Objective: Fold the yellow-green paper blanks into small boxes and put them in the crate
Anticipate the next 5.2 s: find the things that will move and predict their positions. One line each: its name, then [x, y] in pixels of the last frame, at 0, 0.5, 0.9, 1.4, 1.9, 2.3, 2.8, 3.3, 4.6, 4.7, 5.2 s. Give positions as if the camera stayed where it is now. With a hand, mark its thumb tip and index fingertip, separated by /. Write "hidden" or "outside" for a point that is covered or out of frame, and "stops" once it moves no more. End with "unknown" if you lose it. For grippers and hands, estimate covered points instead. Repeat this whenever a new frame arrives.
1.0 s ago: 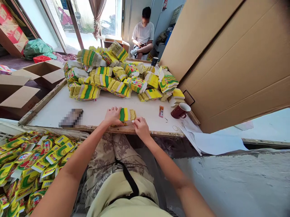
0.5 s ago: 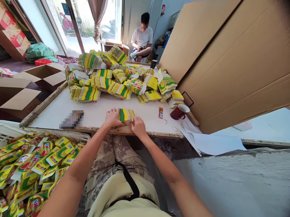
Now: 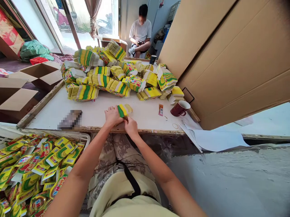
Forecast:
left hand: [123, 118]/[117, 109] [127, 120]/[118, 109] [127, 117]/[118, 109] [126, 116]/[118, 108] [126, 116]/[117, 108] [125, 111]/[114, 107] stops
right hand: [125, 120]/[125, 121] [132, 121]/[131, 122] [133, 130]/[134, 130] [134, 121]/[132, 122] [131, 119]/[131, 119] [124, 115]/[126, 119] [132, 116]/[129, 115] [132, 115]/[129, 112] unknown

